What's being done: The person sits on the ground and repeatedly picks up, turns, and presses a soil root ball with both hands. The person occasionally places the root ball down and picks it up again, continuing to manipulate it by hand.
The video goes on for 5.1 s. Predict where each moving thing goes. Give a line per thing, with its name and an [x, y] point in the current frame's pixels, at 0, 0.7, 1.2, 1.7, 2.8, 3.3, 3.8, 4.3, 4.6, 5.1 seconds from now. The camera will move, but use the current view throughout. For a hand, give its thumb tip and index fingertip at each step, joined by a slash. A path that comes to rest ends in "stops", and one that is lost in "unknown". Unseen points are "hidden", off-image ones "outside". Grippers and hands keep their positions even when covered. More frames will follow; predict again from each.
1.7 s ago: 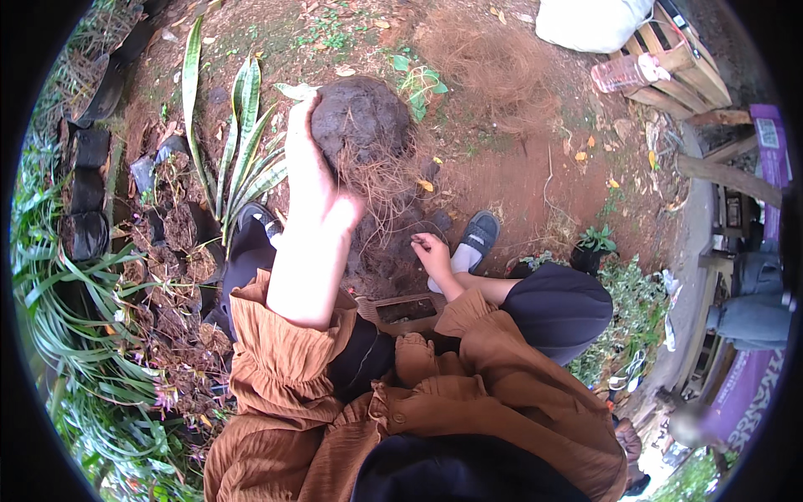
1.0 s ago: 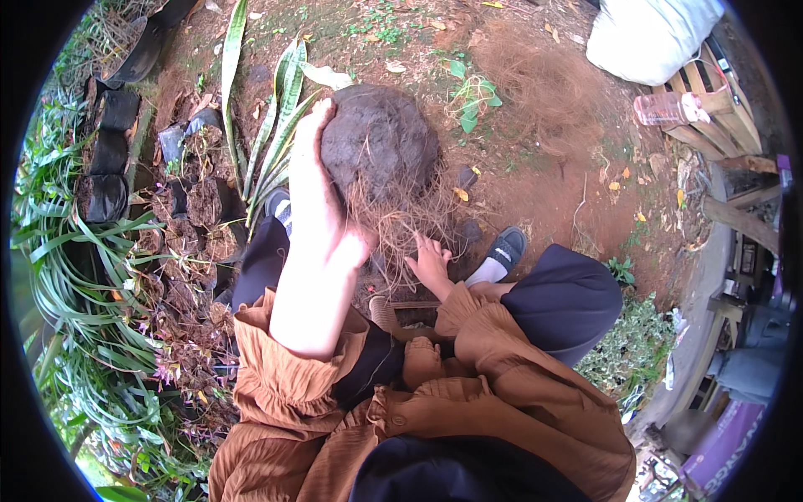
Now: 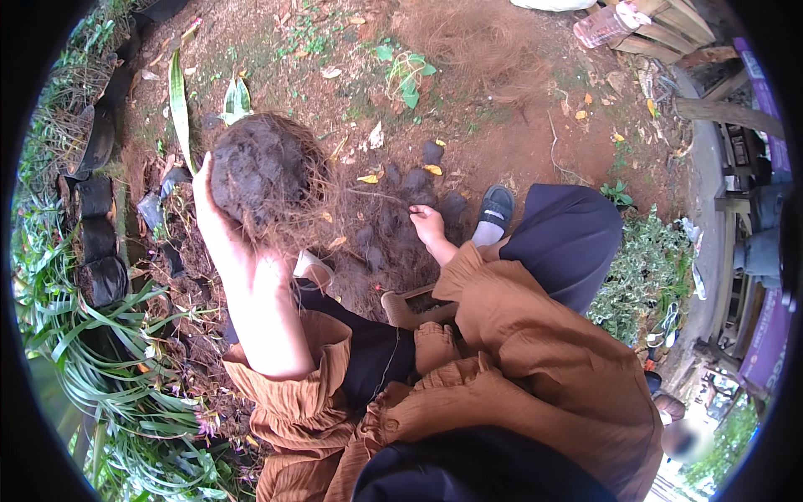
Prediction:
soil root ball with snake plant leaf: [266, 172] [355, 81] [417, 101] [481, 122] [452, 129] [457, 135] [462, 133] [463, 136] [456, 125] [454, 123]
left hand: [203, 160]/[238, 138] [302, 55]/[338, 45] [379, 70]/[405, 68] [456, 83]/[467, 89] [415, 97]/[434, 99] [419, 94]/[436, 97] [435, 101]/[433, 100] [444, 103]/[429, 95] [447, 100]/[415, 88] [441, 86]/[413, 90]
right hand: [409, 215]/[409, 208] [562, 211]/[548, 186] [545, 143]/[527, 129] [570, 121]/[561, 98] [490, 166]/[461, 140] [496, 150]/[455, 126] [511, 154]/[478, 119] [518, 161]/[490, 130] [517, 161]/[480, 125] [491, 187]/[460, 151]

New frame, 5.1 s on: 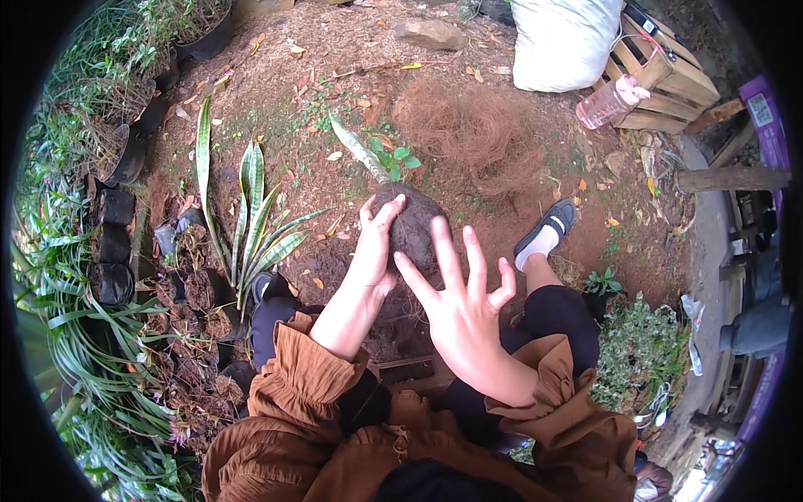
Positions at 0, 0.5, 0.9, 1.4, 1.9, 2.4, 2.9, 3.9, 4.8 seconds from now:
soil root ball with snake plant leaf: [410, 230] [412, 230] [416, 234] [416, 233] [419, 243] [398, 231] [391, 224] stops
left hand: [402, 195]/[389, 190] [398, 197]/[387, 192] [405, 201]/[394, 191] [398, 205]/[395, 192] [405, 215]/[404, 200] [382, 196]/[397, 196] [370, 187]/[387, 186] [361, 185]/[378, 182] [368, 187]/[385, 186]
right hand: [433, 291]/[406, 258] [448, 279]/[402, 245] [460, 276]/[422, 241] [467, 274]/[443, 231] [462, 260]/[443, 229] [487, 275]/[484, 231] [462, 279]/[451, 244] [445, 291]/[440, 273] [433, 304]/[429, 301]

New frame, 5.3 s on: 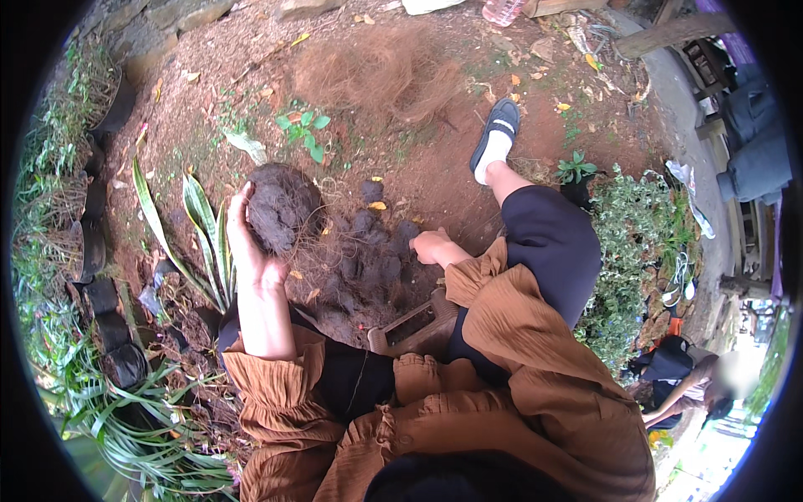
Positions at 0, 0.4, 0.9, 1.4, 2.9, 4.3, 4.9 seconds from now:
soil root ball with snake plant leaf: [282, 210] [264, 224] [247, 245] [243, 249] [307, 159] [306, 158] [319, 160]
small dark clump of mud: hidden hidden hidden [410, 240] [397, 148] hidden hidden
left hand: [245, 185]/[261, 179] [216, 207]/[232, 197] [203, 234]/[214, 224] [196, 238]/[206, 229] [250, 172]/[290, 142] [247, 167]/[293, 126] [267, 154]/[301, 124]
right hand: [423, 255]/[414, 252] [406, 272]/[393, 260] [395, 269]/[389, 262] [398, 242]/[402, 237] [405, 146]/[399, 139] [341, 156]/[331, 114] [349, 201]/[335, 139]

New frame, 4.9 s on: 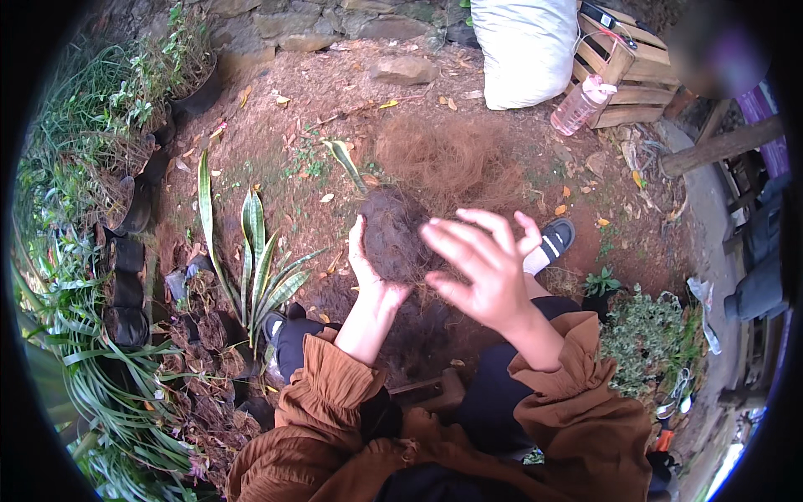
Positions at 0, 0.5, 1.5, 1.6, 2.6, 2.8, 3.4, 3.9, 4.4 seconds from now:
soil root ball with snake plant leaf: [395, 236] [397, 238] [388, 248] [386, 248] [397, 249] [394, 246] [408, 245] [412, 244] [412, 254]
left hand: [353, 217]/[387, 199] [347, 216]/[382, 203] [333, 232]/[370, 203] [333, 233]/[367, 207] [344, 230]/[376, 208] [343, 236]/[376, 211] [360, 232]/[395, 211] [366, 228]/[402, 211] [365, 231]/[409, 207]
right hand: [422, 284]/[425, 233] [394, 294]/[397, 238] [422, 293]/[425, 230] [413, 298]/[413, 238] [400, 304]/[404, 240] [399, 311]/[402, 258] [404, 307]/[412, 253] [410, 287]/[424, 236] [427, 313]/[417, 252]

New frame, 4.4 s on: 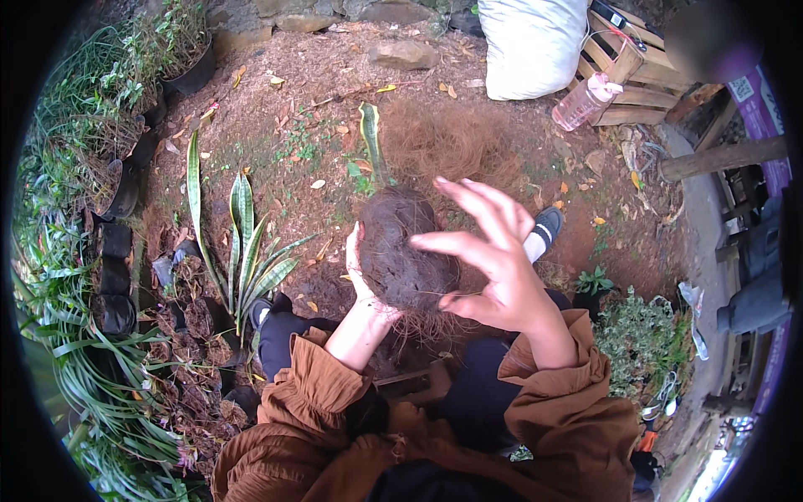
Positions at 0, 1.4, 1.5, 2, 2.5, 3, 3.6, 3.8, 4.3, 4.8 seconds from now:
soil root ball with snake plant leaf: [406, 250] [383, 255] [385, 257] [383, 248] [388, 263] [358, 242] [371, 233] stops
left hand: [357, 222]/[405, 198] [358, 223]/[391, 200] [361, 225]/[395, 203] [345, 226]/[382, 204] [346, 236]/[385, 212] [373, 217]/[391, 206] [332, 219]/[375, 195] [333, 220]/[367, 199] [324, 223]/[357, 198] [330, 210]/[364, 194]
right hand: [422, 315]/[413, 249] [414, 317]/[393, 253] [428, 309]/[394, 251] [409, 293]/[401, 238] [434, 291]/[417, 244] [407, 303]/[395, 243] [428, 292]/[422, 223] [417, 280]/[417, 226] [402, 300]/[398, 245] [397, 290]/[398, 236]

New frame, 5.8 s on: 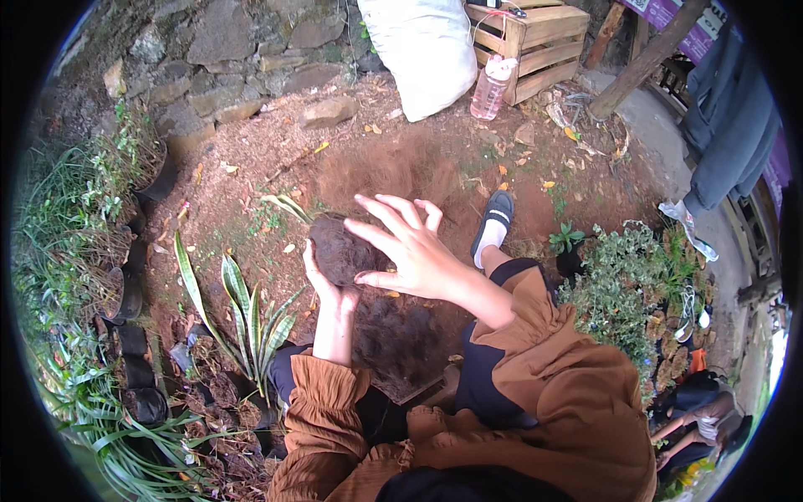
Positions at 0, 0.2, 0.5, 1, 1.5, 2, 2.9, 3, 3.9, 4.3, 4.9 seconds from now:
soil root ball with snake plant leaf: [345, 250] [352, 258] [371, 265] [391, 320] [377, 320] [374, 334] [382, 334] [382, 334] [352, 289] [360, 296] [335, 283]
left hand: [304, 243]/[329, 224] [310, 243]/[335, 225] [328, 260]/[355, 236] [346, 319]/[365, 286] [340, 324]/[360, 294] [384, 309]/[386, 303] [349, 321]/[391, 297] [344, 322]/[389, 295] [319, 296]/[339, 277] [324, 301]/[346, 283] [292, 289]/[314, 265]
right hand: [362, 285]/[354, 229] [372, 296]/[369, 251] [403, 340]/[408, 289] [423, 373]/[425, 328] [423, 371]/[422, 333] [411, 388]/[404, 344] [405, 395]/[395, 338] [413, 388]/[402, 338] [414, 440]/[392, 362] [402, 425]/[402, 354] [452, 289]/[451, 253]

